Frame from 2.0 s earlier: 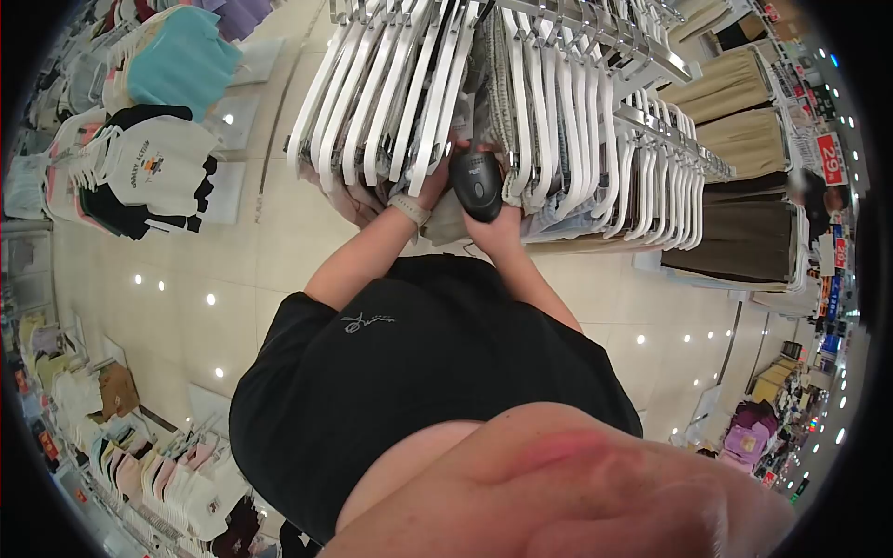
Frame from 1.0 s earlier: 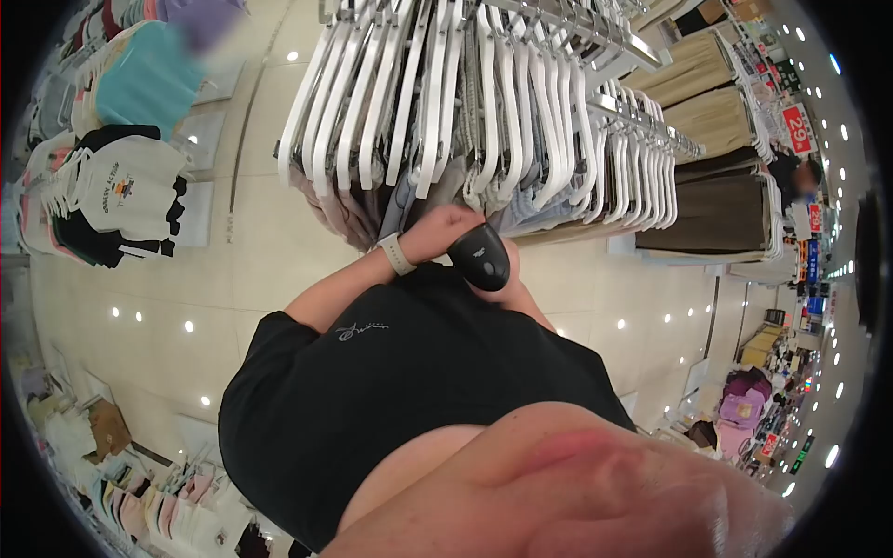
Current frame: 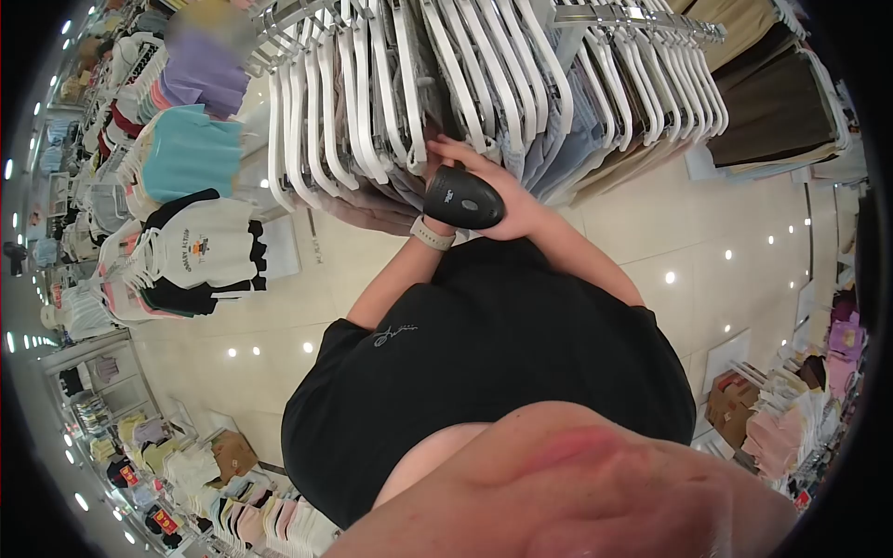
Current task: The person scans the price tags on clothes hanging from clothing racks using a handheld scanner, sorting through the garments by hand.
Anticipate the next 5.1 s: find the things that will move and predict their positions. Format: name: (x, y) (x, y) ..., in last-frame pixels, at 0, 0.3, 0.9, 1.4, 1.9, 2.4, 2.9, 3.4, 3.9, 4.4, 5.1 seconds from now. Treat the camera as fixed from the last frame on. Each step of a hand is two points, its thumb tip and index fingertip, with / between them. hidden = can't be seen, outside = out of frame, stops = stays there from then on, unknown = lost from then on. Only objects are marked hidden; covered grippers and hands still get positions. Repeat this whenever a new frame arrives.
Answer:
black handheld barcode scanner: (465, 199) (469, 193) (470, 170) (463, 210) (513, 186) (487, 140) (482, 144) (468, 206) (483, 196) (507, 143) (561, 198)
light blue jeans on white hanger: hidden hidden hidden hidden hidden hidden hidden (450, 74) (459, 58) (511, 49) (499, 78)
dark gray trousers on white hanger: hidden hidden hidden hidden hidden (488, 70) (489, 68) (475, 84) (460, 73) (452, 69) (465, 67)
gray-green trousers on white hanger: (465, 91) (462, 86) (459, 77) (467, 79) (423, 85) (423, 86) (433, 83) stops
left hand: (443, 157)/(456, 138) (436, 110)/(457, 105) (455, 149)/(455, 138) (479, 190)/(480, 158) (483, 127)/(452, 113) (476, 132)/(475, 110) (458, 135)/(458, 123) (487, 202)/(503, 192) (489, 138)/(494, 127) (493, 105)/(474, 86) (529, 181)/(524, 190)
right hand: (463, 222)/(441, 184) (471, 218)/(451, 170) (468, 203)/(468, 156) (472, 235)/(451, 188) (513, 207)/(502, 162) (486, 168)/(490, 137) (470, 170)/(471, 150) (462, 219)/(459, 177) (482, 214)/(464, 178) (506, 166)/(500, 128) (555, 213)/(544, 185)

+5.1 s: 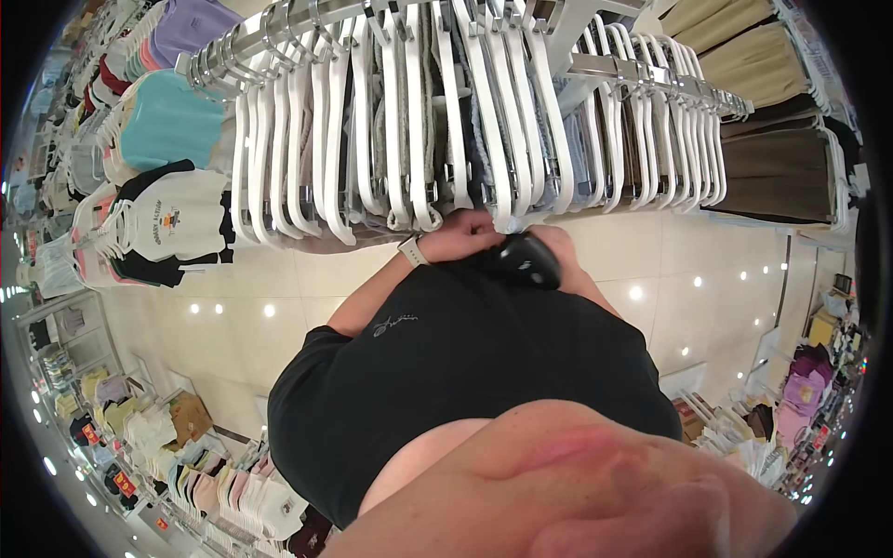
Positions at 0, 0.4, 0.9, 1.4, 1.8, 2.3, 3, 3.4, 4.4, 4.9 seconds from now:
black handheld barcode scanner: (527, 261) (505, 263) (507, 261) (496, 264) (483, 256) (516, 246) (507, 239) (507, 234) (498, 166) (507, 241)
light blue jeans on white hanger: (529, 126) (529, 126) (529, 126) (529, 126) (529, 126) (543, 124) (536, 126) (537, 132) (527, 124) (506, 111)
light blue jeans on white hanger: (509, 126) (509, 126) (488, 133) (492, 130) (495, 127) (512, 121) (483, 114) (468, 113) stops
light blue jeans on white hanger: (488, 133) (479, 145) (462, 141) (462, 145) (463, 137) (474, 141) (462, 147) stops
left hand: (500, 232)/(494, 236) (491, 251)/(500, 242) (466, 216)/(472, 212) (470, 209)/(477, 202) (481, 221)/(485, 213) (490, 199)/(489, 173) (498, 226)/(503, 209) (501, 202)/(498, 177) (485, 164)/(493, 155) (501, 205)/(503, 185)
right hand: (518, 275)/(513, 245) (497, 275)/(495, 238) (496, 271)/(487, 221) (491, 273)/(493, 206) (483, 272)/(478, 206) (509, 263)/(520, 204) (508, 256)/(514, 192) (498, 251)/(506, 193) (481, 195)/(493, 152) (503, 253)/(510, 205)

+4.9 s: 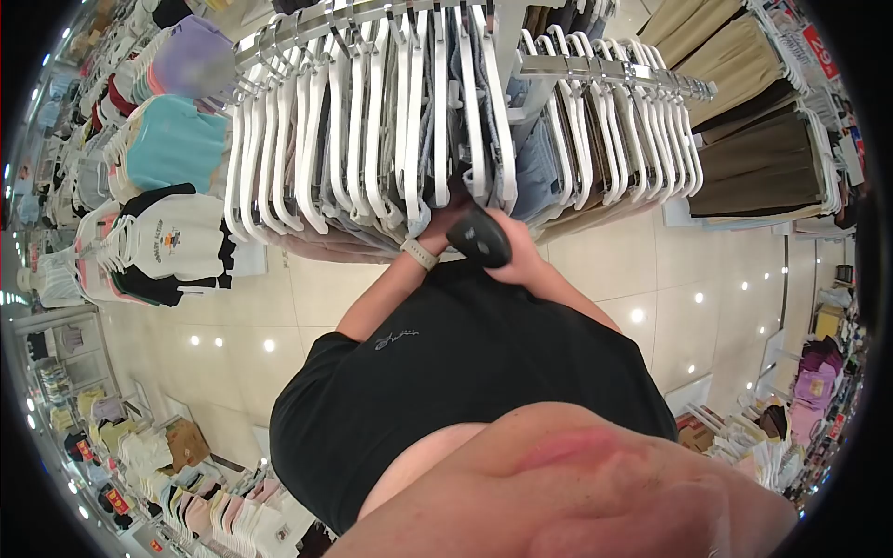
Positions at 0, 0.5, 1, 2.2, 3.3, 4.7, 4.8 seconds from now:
black handheld barcode scanner: (479, 237) (500, 222) (506, 206) (480, 163) (477, 165) (542, 244) (540, 248)
light blue jeans on white hanger: (501, 119) (508, 120) (505, 121) (502, 123) (502, 123) (479, 146) (480, 146)
light blue jeans on white hanger: (473, 119) (458, 116) (452, 122) stops
left hand: (476, 209)/(477, 191) (476, 189)/(476, 177) (499, 187)/(493, 169) (475, 172)/(475, 154) (470, 171)/(479, 178) (511, 190)/(484, 159) (510, 173)/(487, 147)
right hand: (476, 249)/(479, 202) (489, 235)/(511, 186) (498, 222)/(513, 182) (471, 193)/(474, 173) (472, 193)/(472, 194) (524, 263)/(549, 225) (522, 267)/(542, 230)

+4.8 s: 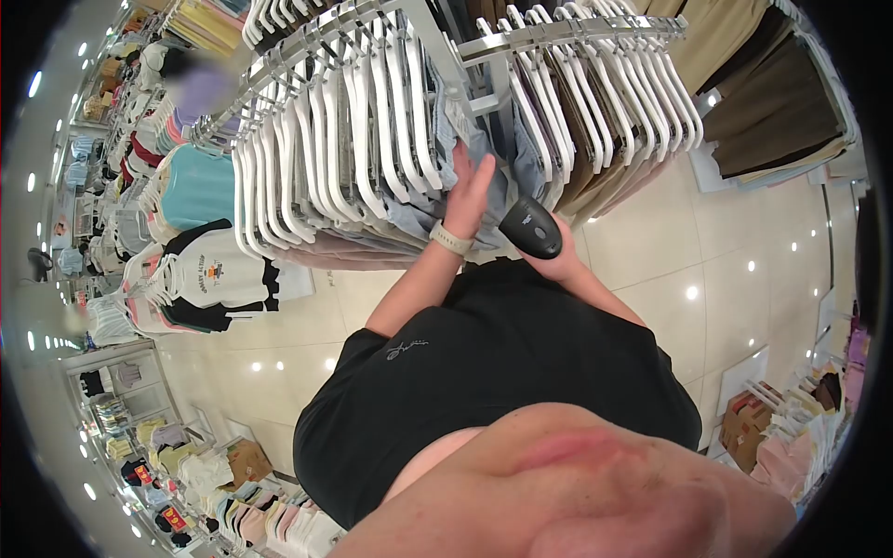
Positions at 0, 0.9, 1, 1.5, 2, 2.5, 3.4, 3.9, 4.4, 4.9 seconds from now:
black handheld barcode scanner: (532, 229) (475, 139) (474, 139) (498, 224) (560, 205) (512, 230) (371, 359) (346, 370) (312, 303) (301, 254)
light blue jeans on white hanger: (455, 139) (439, 138) (438, 140) (460, 162) (460, 162) (460, 162) (460, 162) (460, 162) (460, 162) hidden
left hand: (484, 159)/(463, 139) (459, 155)/(461, 155) (460, 156)/(464, 157) (490, 227)/(501, 234) (548, 245)/(545, 245) (531, 280)/(521, 262) (408, 361)/(398, 349) (378, 365)/(368, 357) (348, 310)/(342, 303) (330, 273)/(324, 263)
right hand: (517, 251)/(530, 210) (473, 166)/(474, 160) (472, 167)/(472, 161) (491, 242)/(493, 229) (545, 223)/(543, 222) (503, 256)/(511, 259) (373, 380)/(368, 369) (348, 388)/(343, 379) (310, 319)/(311, 310) (293, 267)/(297, 262)

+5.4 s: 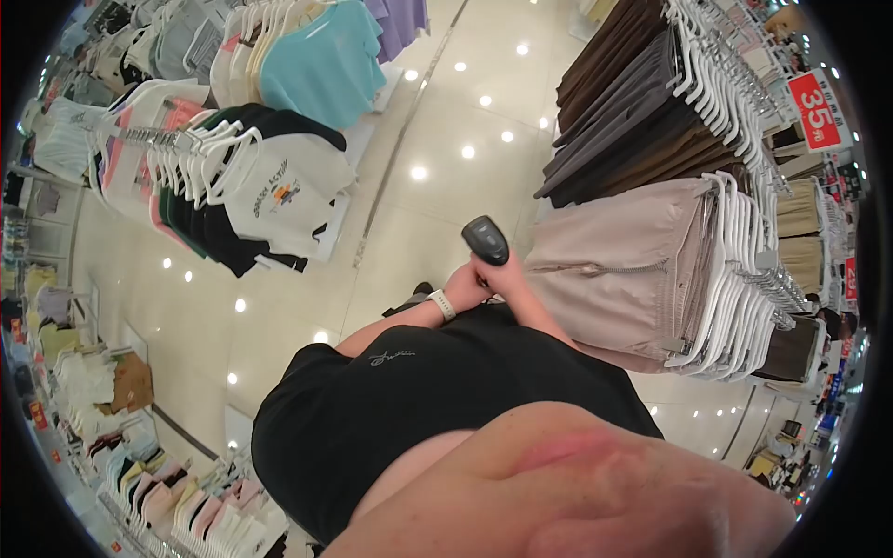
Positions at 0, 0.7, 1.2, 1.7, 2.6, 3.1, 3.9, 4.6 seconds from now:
black handheld barcode scanner: (486, 241) (482, 183) (547, 144) (512, 68) (555, 25) (570, 14) outside (629, 14)
left hand: (495, 291)/(490, 272) (488, 233)/(485, 209) (528, 183)/(528, 170) (513, 99)/(512, 97) (552, 47)/(553, 47) (567, 31)/(567, 33) outside (610, 9)/(612, 11)
right hand: (475, 256)/(479, 254) (469, 189)/(472, 192) (532, 141)/(534, 145) (500, 63)/(505, 65) (549, 18)/(553, 22) (565, 7)/(567, 10) outside (624, 6)/(623, 8)

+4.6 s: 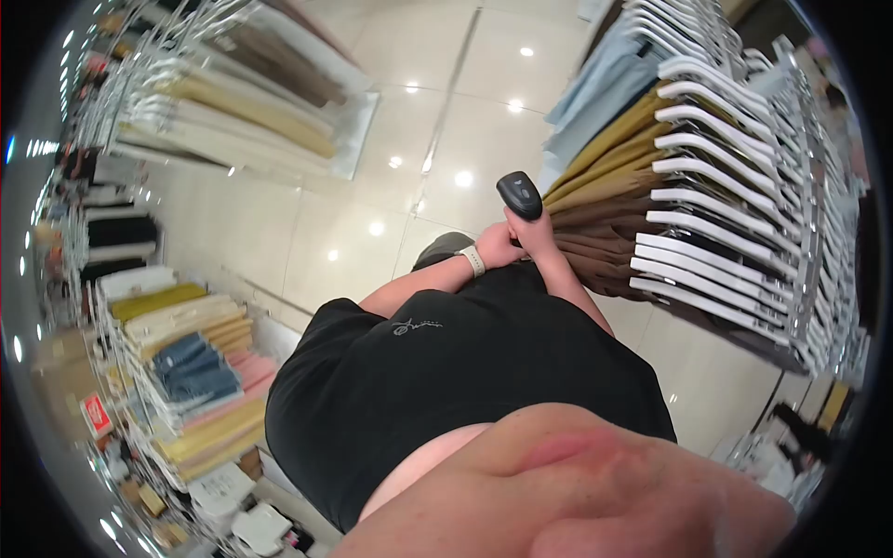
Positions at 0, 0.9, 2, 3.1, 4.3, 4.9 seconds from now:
black handheld barcode scanner: (520, 197) (507, 194) (512, 213) (545, 254) (573, 312) (553, 260)
left hand: (526, 250)/(524, 243) (477, 236)/(484, 230) (456, 228)/(475, 220) (492, 271)/(504, 257) (616, 182)/(637, 170) (518, 161)/(529, 162)
right hand: (506, 209)/(508, 210) (487, 190)/(497, 192) (483, 210)/(495, 199) (525, 244)/(528, 243) (552, 288)/(588, 297) (525, 235)/(558, 245)

